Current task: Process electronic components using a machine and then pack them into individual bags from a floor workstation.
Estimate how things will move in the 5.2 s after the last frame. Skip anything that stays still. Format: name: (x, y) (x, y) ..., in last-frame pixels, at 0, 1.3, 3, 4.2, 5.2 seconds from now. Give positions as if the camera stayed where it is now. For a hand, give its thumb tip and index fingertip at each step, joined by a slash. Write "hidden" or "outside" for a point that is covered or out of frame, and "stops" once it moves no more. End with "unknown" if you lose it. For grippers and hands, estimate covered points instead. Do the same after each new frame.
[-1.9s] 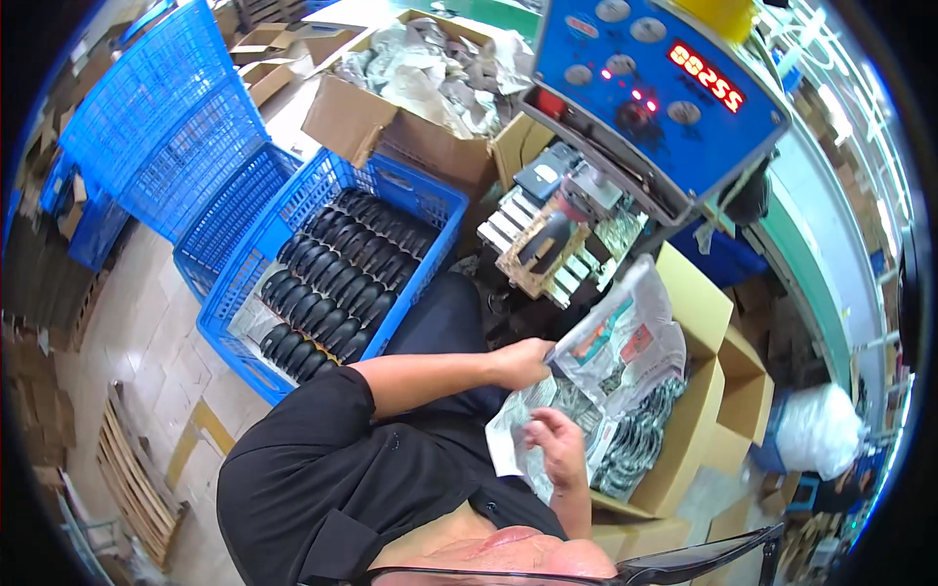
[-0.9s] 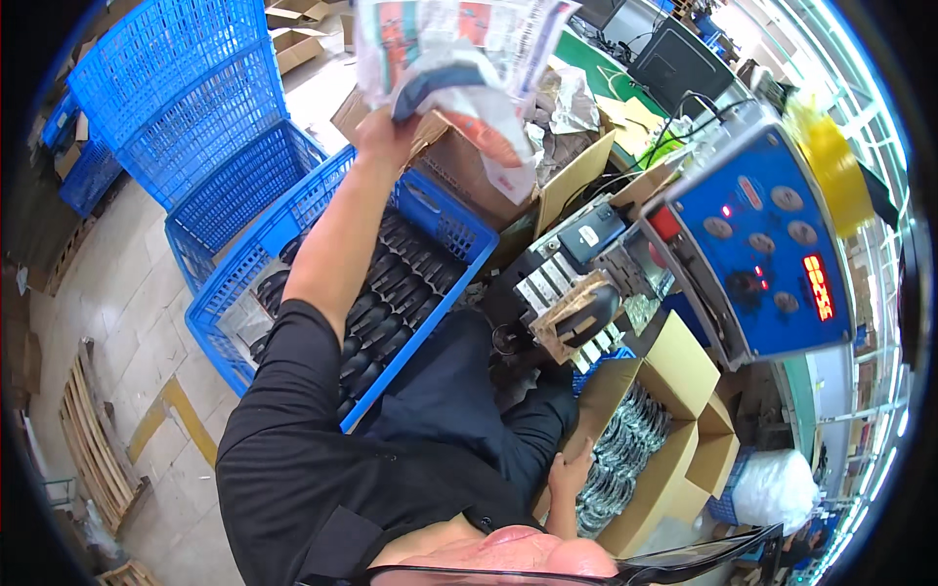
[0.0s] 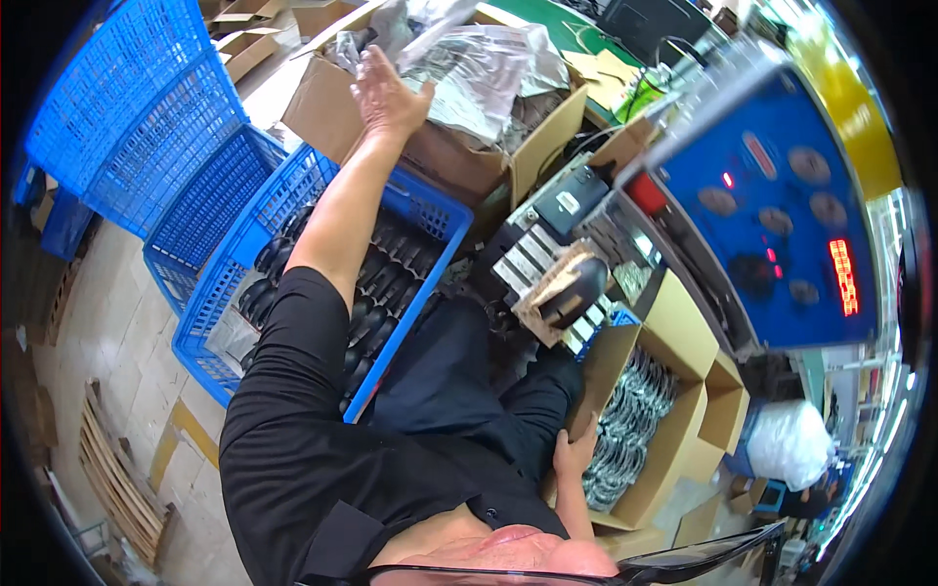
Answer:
black curved plastic part: (573, 290) (556, 428) (261, 301) hidden hidden
left hand: (428, 81)/(369, 48) (548, 433)/(550, 410) (284, 314)/(277, 309) (641, 267)/(655, 168) (523, 426)/(533, 411)
right hand: (566, 431)/(597, 412) (582, 439)/(598, 435) (613, 495)/(609, 495) (603, 495)/(611, 485) (544, 465)/(542, 462)

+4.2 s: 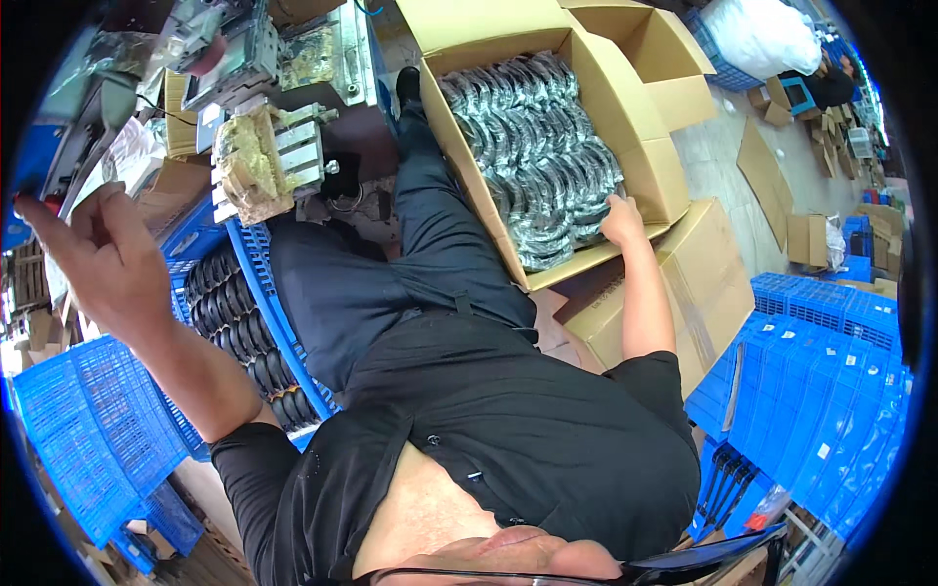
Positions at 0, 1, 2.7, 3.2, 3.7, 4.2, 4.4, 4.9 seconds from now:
bunch of clear plastic bags: hidden hidden (545, 222) (546, 226) (454, 242) (471, 247) (495, 257) (498, 251)
left hand: (113, 184)/(45, 196) (401, 262)/(396, 240) (429, 255)/(429, 239) (537, 254)/(535, 174) (467, 234)/(474, 232) (482, 242)/(490, 239) (502, 256)/(513, 234) (507, 251)/(511, 250)
right hand: (612, 216)/(611, 199) (516, 248)/(515, 246) (582, 223)/(585, 219) (562, 224)/(562, 221) (555, 238)/(560, 230) (561, 242)/(562, 236) (558, 243)/(558, 234) (576, 223)/(583, 208)

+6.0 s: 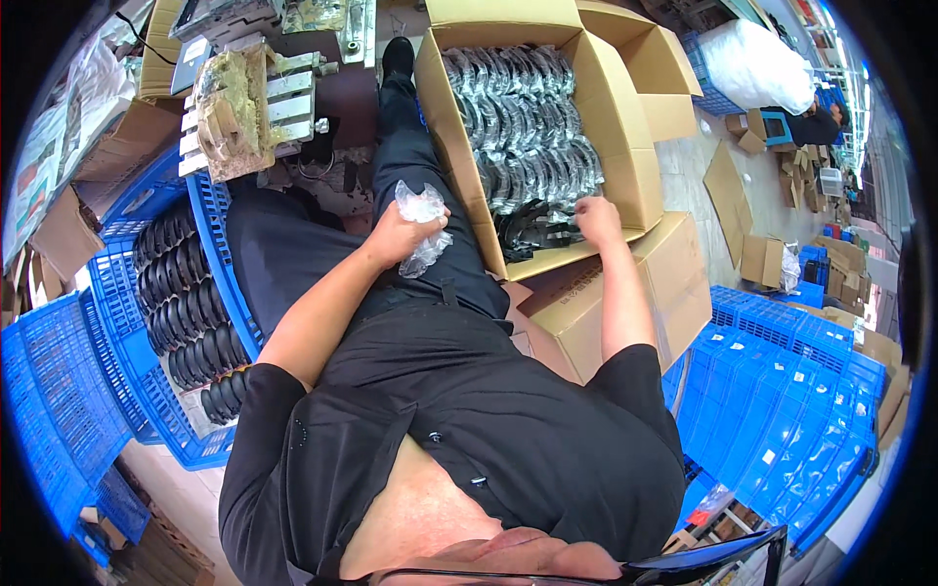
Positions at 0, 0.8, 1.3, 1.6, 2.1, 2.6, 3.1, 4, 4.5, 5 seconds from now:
bunch of clear plastic bags: (422, 224) (419, 225) (420, 225) (419, 226) (433, 228) (470, 230) (454, 225) (460, 225) (464, 229) (454, 222)
clear plastic bag: hidden (567, 213) (591, 211) (582, 222) (592, 209) (505, 214) hidden hidden hidden hidden
clear plastic bag: hidden hidden hidden hidden hidden hidden (558, 214) (581, 213) hidden hidden
left hand: (443, 221)/(445, 215) (441, 221)/(444, 213) (440, 221)/(444, 214) (440, 222)/(443, 215) (450, 225)/(455, 213) (486, 233)/(487, 227) (457, 208)/(471, 203) (468, 211)/(478, 203) (477, 224)/(478, 221) (465, 209)/(474, 200)
right hand: (577, 213)/(578, 205) (579, 209)/(577, 207) (614, 202)/(617, 200) (601, 216)/(600, 214) (619, 201)/(619, 194) (510, 204)/(506, 195) (561, 217)/(579, 208) (597, 213)/(594, 207) (515, 219)/(510, 219) (595, 169)/(590, 174)

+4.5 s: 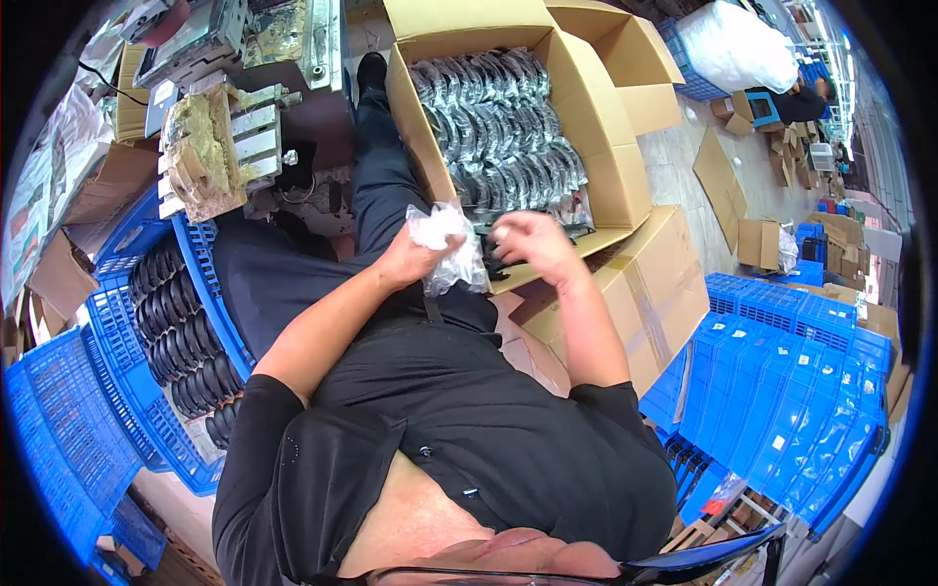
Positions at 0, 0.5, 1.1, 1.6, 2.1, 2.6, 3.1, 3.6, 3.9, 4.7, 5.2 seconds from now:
bunch of clear plastic bags: (447, 245) (436, 239) (433, 237) (433, 236) (432, 237) (435, 240) (444, 246) (452, 246) (457, 254) (433, 257) (427, 255)
pair of clear plastic bags: hidden (573, 181) (580, 179) (592, 189) (592, 201) (609, 208) (603, 191) (593, 186) (592, 192) hidden hidden
left hand: (459, 239)/(461, 236) (446, 225)/(455, 215) (440, 222)/(451, 214) (438, 221)/(451, 215) (438, 222)/(450, 216) (441, 219)/(452, 210) (461, 249)/(466, 236) (470, 255)/(470, 223) (474, 266)/(475, 197) (437, 241)/(452, 240) (430, 239)/(446, 242)
right hand: (498, 230)/(493, 230) (581, 169)/(577, 174) (588, 186)/(588, 189) (618, 195)/(621, 195) (620, 203)/(622, 202) (632, 204)/(635, 200) (642, 200)/(643, 197) (636, 199)/(637, 195) (626, 195)/(626, 190) (568, 183)/(567, 175) (557, 192)/(567, 192)

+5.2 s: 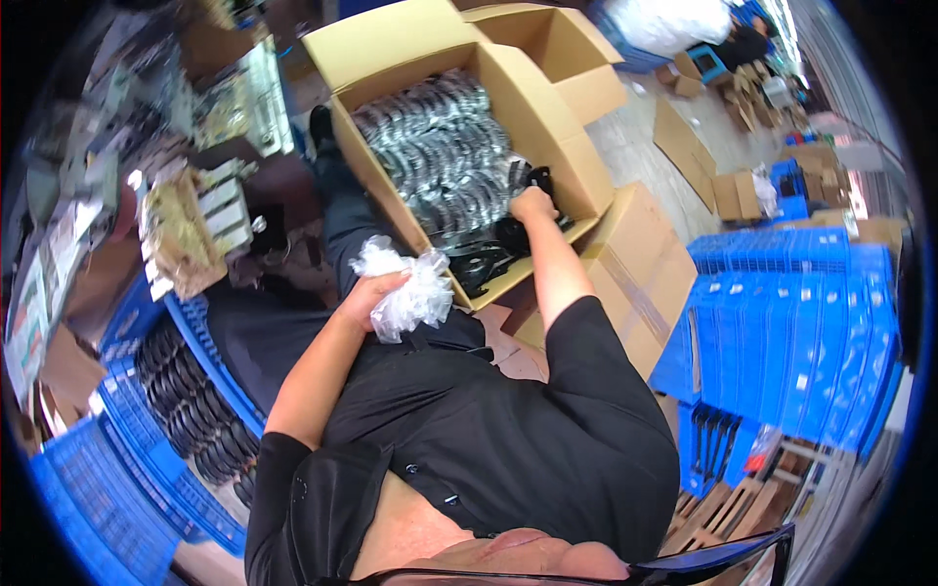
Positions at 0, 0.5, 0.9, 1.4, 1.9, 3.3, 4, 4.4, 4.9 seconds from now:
clear plastic bag: hidden hidden hidden hidden hidden (550, 212) (580, 171) hidden hidden
clear plastic bag: hidden hidden hidden hidden hidden hidden (527, 227) (516, 225) (565, 205)
right hand: (519, 200)/(530, 198) (517, 203)/(527, 200) (514, 201)/(523, 198) (516, 203)/(523, 198) (503, 213)/(517, 179) (570, 210)/(575, 205) (608, 187)/(606, 176) (533, 238)/(530, 233) (587, 200)/(587, 192)

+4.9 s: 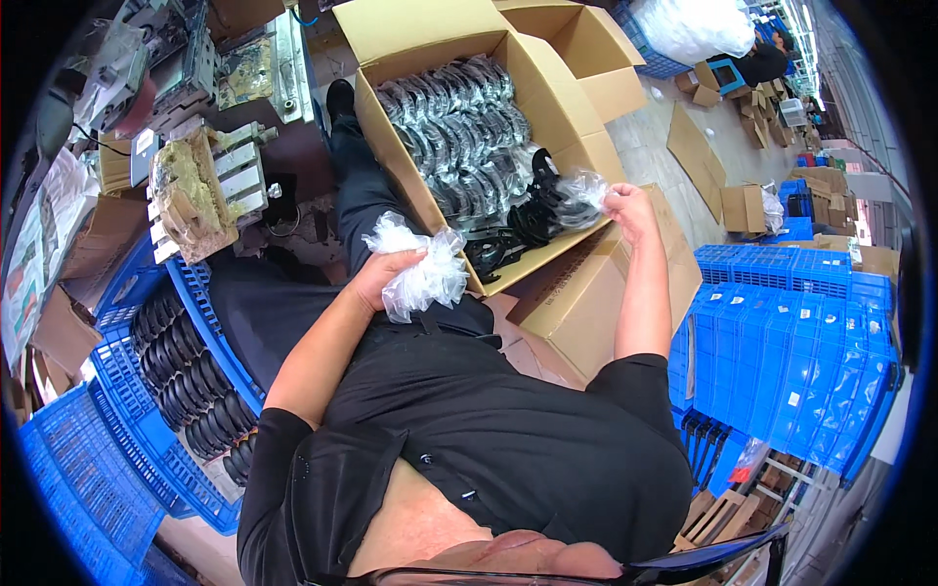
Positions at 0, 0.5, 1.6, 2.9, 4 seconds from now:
bunch of clear plastic bags: (419, 267) (437, 272) (430, 273) (442, 271) (430, 280)
clear plastic bag: hidden hidden (522, 160) (581, 199) hidden
left hand: (420, 253)/(438, 250) (453, 277)/(457, 258) (442, 283)/(444, 274) (448, 287)/(452, 264) (439, 289)/(438, 277)
right hand: (602, 196)/(602, 187) (604, 197)/(600, 187) (527, 175)/(530, 159) (599, 202)/(598, 187) (487, 223)/(501, 206)

